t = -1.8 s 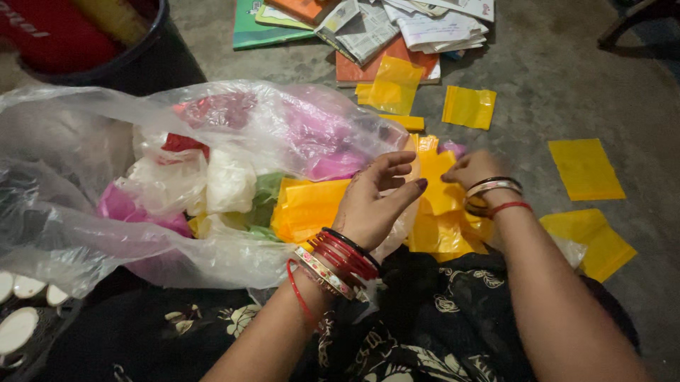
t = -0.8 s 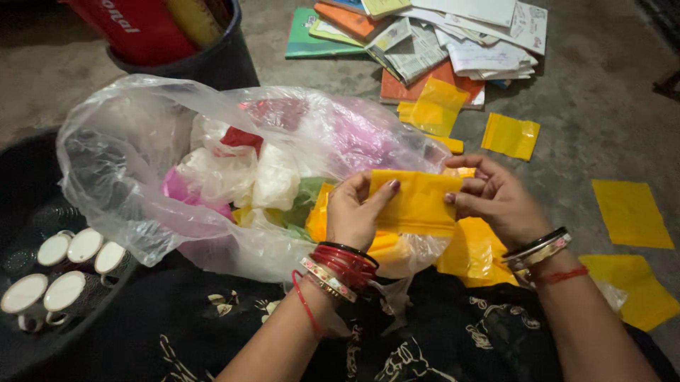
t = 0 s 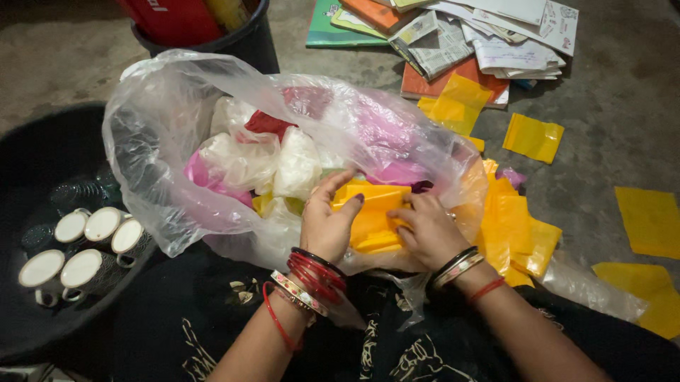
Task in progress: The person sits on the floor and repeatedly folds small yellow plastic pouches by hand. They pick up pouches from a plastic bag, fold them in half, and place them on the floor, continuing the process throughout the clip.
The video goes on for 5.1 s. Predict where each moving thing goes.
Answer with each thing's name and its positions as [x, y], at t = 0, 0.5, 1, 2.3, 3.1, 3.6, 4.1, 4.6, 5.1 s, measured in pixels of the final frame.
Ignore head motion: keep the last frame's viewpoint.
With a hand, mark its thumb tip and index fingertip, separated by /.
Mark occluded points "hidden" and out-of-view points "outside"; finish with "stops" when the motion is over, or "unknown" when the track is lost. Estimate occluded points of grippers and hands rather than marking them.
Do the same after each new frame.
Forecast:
yellow plastic pouch: hidden hidden [485, 196] [489, 198] [512, 186] [478, 193] [426, 191] [378, 197] [367, 209]
left hand: [359, 199]/[352, 173] [417, 201]/[413, 183] [454, 222]/[443, 201] [466, 221]/[459, 200] [476, 204]/[440, 170] [464, 211]/[464, 200] [409, 195]/[410, 188] [361, 196]/[344, 167] [365, 208]/[355, 195]
right hand: [400, 229]/[392, 214] [476, 174]/[477, 170] [474, 235]/[481, 213] [486, 225]/[485, 219] [549, 167]/[536, 151] [508, 195]/[508, 180] [460, 183]/[476, 160] [414, 195]/[409, 188] [376, 233]/[383, 216]

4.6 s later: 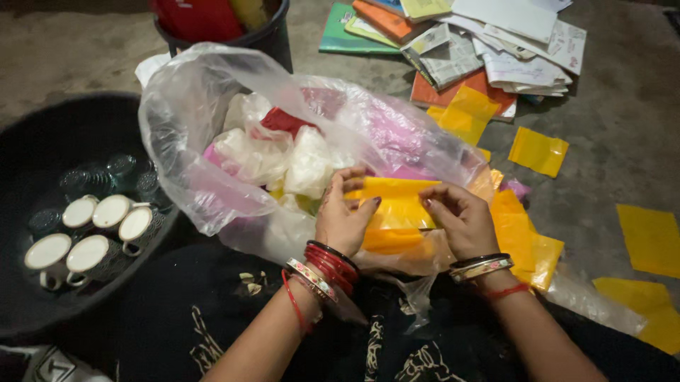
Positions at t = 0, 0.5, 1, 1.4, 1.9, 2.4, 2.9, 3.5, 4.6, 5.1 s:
yellow plastic pouch: [393, 202] [382, 213] [374, 212] [374, 212] [374, 212] [374, 212] [374, 212] hidden hidden hidden
yellow plastic pouch: hidden hidden hidden [496, 235] [530, 199] [502, 203] [481, 211] [458, 212] [380, 206] [389, 207]
left hand: [377, 200]/[361, 170] [381, 212]/[371, 198] [421, 213]/[413, 201] [475, 216]/[468, 206] [495, 226]/[484, 208] [486, 215]/[482, 200] [460, 210]/[466, 201] [428, 223]/[430, 212] [373, 203]/[372, 188] [447, 216]/[443, 197]
right hand: [429, 202]/[423, 195] [387, 237]/[395, 221] [466, 183]/[473, 186] [493, 230]/[499, 225] [541, 195]/[546, 187] [521, 196]/[530, 167] [497, 193]/[498, 169] [483, 191]/[482, 179] [397, 233]/[394, 224] [496, 200]/[499, 190]

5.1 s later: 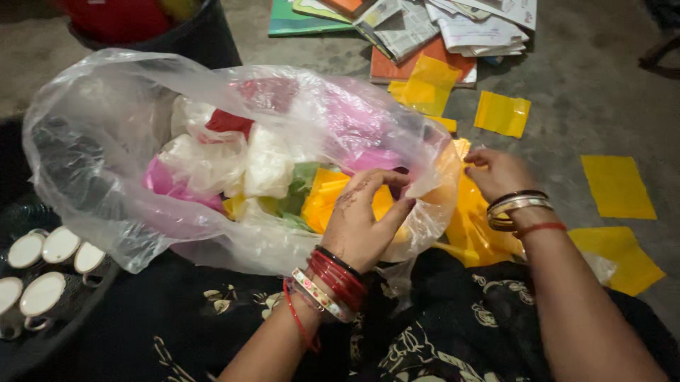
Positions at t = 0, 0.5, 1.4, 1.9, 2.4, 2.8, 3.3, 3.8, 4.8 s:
yellow plastic pouch: hidden [473, 186] [494, 179] [472, 188] [426, 183] [356, 220] [391, 211] stops
yellow plastic pouch: hidden hidden hidden hidden hidden [507, 229] [507, 229] [502, 226] [512, 166]
left hand: [410, 202]/[404, 182] [448, 212]/[437, 188] [434, 178]/[417, 151] [411, 174]/[412, 169] [381, 177]/[381, 168] [321, 181]/[312, 161] [357, 185]/[353, 168] [464, 188]/[455, 171] [459, 198]/[452, 181]
right hand: [465, 170]/[467, 160] [450, 198]/[460, 192] [467, 174]/[468, 143] [453, 168]/[452, 142] [428, 180]/[425, 157] [381, 199]/[381, 193] [368, 202]/[369, 193] [494, 185]/[503, 180] [547, 157]/[543, 148]

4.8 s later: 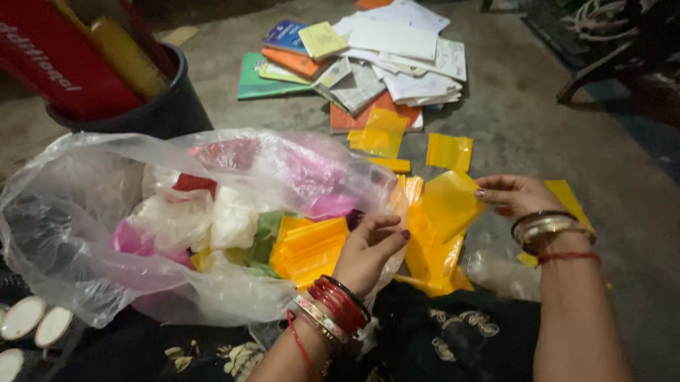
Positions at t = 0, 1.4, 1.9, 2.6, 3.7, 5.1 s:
yellow plastic pouch: [452, 204] [381, 210] [344, 235] [308, 252] [300, 254] [300, 254]
yellow plastic pouch: hidden hidden hidden [422, 240] [423, 234] [402, 232]
left hand: [402, 237]/[398, 222] [362, 227]/[359, 211] [318, 227]/[315, 230] [312, 241]/[310, 234] [399, 236]/[392, 223] [392, 232]/[384, 213]
right hand: [480, 194]/[477, 186] [403, 214]/[394, 198] [375, 210]/[380, 197] [324, 255]/[323, 240] [431, 221]/[429, 215] [410, 215]/[418, 205]

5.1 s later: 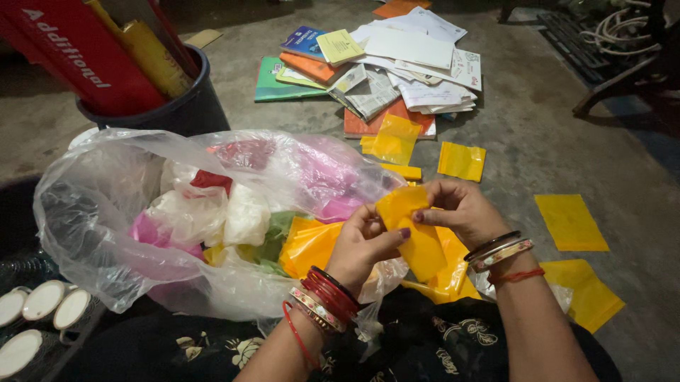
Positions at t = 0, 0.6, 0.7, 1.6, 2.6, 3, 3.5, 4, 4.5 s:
yellow plastic pouch: [412, 231] [418, 229] [413, 227] [407, 235] [350, 231] [327, 233] [299, 249] [322, 239] [322, 239]
left hand: [402, 232]/[394, 213] [387, 231]/[382, 231] [394, 232]/[390, 218] [401, 240]/[398, 217] [353, 219]/[359, 217] [323, 239]/[332, 223] [294, 268]/[309, 254] [355, 257]/[345, 247] [414, 255]/[408, 236]
right hand: [421, 216]/[429, 207] [415, 209]/[420, 203] [412, 212]/[422, 204] [408, 209]/[408, 175] [367, 252]/[363, 237] [371, 229]/[365, 216] [349, 261]/[339, 257] [401, 211]/[394, 202] [444, 253]/[449, 246]

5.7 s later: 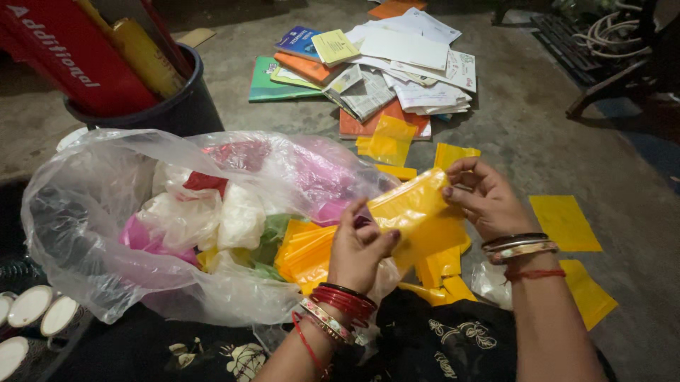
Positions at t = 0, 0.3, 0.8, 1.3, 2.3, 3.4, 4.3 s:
yellow plastic pouch: [418, 215] [397, 231] [378, 226] [331, 221] [308, 252] stops
yellow plastic pouch: hidden hidden [420, 254] [420, 254] [420, 254] [435, 226] [383, 236]
left hand: [394, 234]/[367, 199] [367, 223]/[351, 194] [360, 235]/[358, 227] [301, 227]/[297, 208] [358, 238]/[362, 231] [411, 246]/[389, 214] [364, 221]/[369, 221]
right hand: [447, 190]/[451, 173] [428, 223]/[415, 196] [408, 218]/[405, 207] [375, 219]/[371, 210] [423, 204]/[415, 202] [445, 207]/[448, 181] [411, 221]/[407, 219]

